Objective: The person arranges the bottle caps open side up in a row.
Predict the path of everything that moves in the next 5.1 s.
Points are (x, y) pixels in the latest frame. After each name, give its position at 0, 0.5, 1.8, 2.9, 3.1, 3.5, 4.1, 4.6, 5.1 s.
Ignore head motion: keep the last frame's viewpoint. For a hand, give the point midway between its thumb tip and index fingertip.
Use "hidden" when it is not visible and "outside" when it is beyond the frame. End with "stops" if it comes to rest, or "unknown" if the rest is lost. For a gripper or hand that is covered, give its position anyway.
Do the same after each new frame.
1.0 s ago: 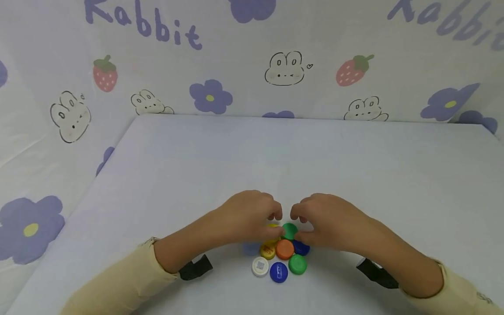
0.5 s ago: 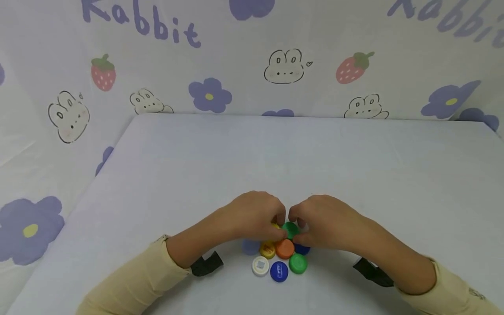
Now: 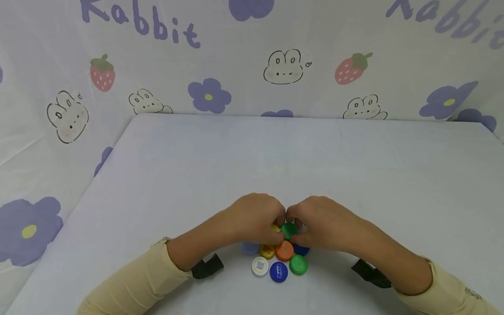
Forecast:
dark green bottle cap: (289, 230) (289, 228) (279, 182) (258, 186) stops
left hand: (280, 228) (281, 227) (284, 182) (264, 182) (264, 183) (264, 185) (269, 192) (268, 223) (265, 224)
right hand: (289, 228) (290, 224) (285, 179) (266, 189) (266, 189) (266, 189) (274, 195) (277, 222) (276, 228)

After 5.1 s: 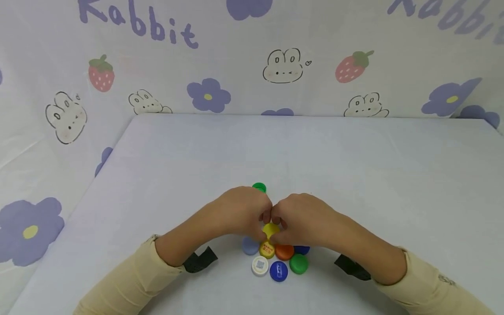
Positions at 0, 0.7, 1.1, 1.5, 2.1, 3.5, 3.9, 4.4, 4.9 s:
plain yellow bottle cap: (271, 230) (271, 229) (274, 208) (276, 175) (276, 180) (274, 192) stops
left hand: (266, 225) (266, 226) (271, 207) (279, 181) (278, 181) (277, 187) (277, 186) (277, 188) (272, 195)
right hand: (276, 229) (275, 230) (277, 209) (279, 180) (284, 172) (283, 190) stops

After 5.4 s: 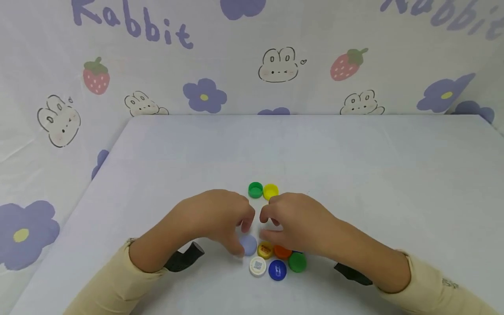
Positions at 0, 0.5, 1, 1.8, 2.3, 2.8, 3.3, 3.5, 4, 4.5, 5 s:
pale blue bottle cap: (248, 245) (249, 245) (250, 241) (260, 205) (278, 184) (286, 176) (286, 177) (287, 181) (288, 187) stops
left hand: (248, 237) (248, 240) (249, 235) (259, 204) (277, 183) (281, 180) (283, 180) (283, 183) (284, 186) stops
right hand: (266, 225) (268, 241) (267, 240) (264, 204) (276, 179) (287, 175) (289, 178) (289, 181) (291, 186) stops

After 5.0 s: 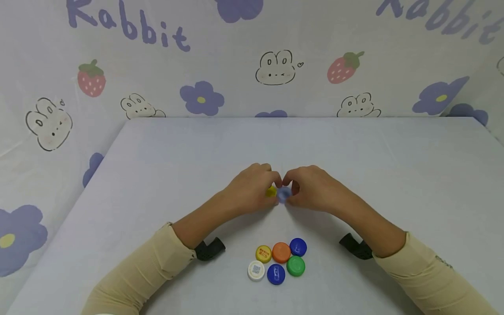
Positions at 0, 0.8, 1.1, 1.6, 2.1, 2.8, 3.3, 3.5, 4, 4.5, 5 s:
orange bottle cap: (281, 253) (281, 253) (281, 253) (281, 253) (283, 249) (282, 244) (293, 199) (298, 185) (296, 190) (295, 195) (298, 204)
left hand: (281, 191) (281, 191) (280, 193) (280, 240) (280, 245) (278, 242) (292, 201) (297, 189) (294, 191) (294, 193) (297, 201)
right hand: (287, 191) (286, 191) (288, 194) (289, 241) (286, 249) (286, 244) (295, 201) (301, 189) (300, 186) (300, 194) (300, 204)

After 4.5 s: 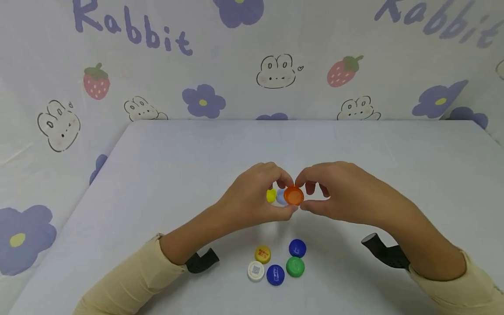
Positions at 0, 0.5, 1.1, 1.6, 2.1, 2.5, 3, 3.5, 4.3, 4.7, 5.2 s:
dark blue bottle cap: (297, 249) (297, 249) (297, 249) (297, 249) (297, 249) (297, 249) (297, 249) (297, 249) (297, 248) (295, 247) (292, 219)
left hand: (293, 195) (296, 202) (302, 195) (299, 193) (298, 194) (297, 194) (296, 193) (293, 214) (289, 239) (288, 238) (288, 215)
right hand: (299, 196) (299, 205) (304, 197) (303, 196) (305, 197) (307, 198) (309, 199) (307, 216) (302, 242) (301, 241) (296, 217)

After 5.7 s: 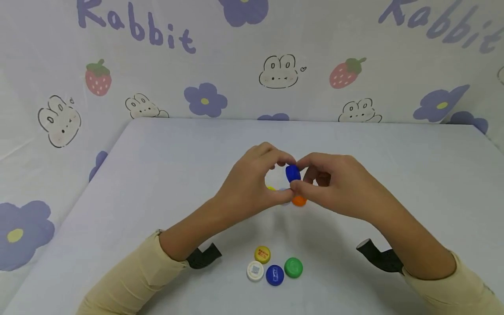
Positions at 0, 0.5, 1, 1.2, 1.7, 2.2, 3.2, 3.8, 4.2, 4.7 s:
dark blue bottle cap: (293, 173) (298, 161) (295, 165) (297, 171) (299, 184) (314, 195) stops
left hand: (296, 177) (297, 165) (295, 168) (295, 173) (298, 185) (311, 196) (307, 195) (306, 195) (298, 189) (283, 244)
right hand: (294, 180) (300, 167) (300, 162) (302, 174) (303, 190) (314, 200) (315, 199) (315, 199) (314, 199) (307, 248)

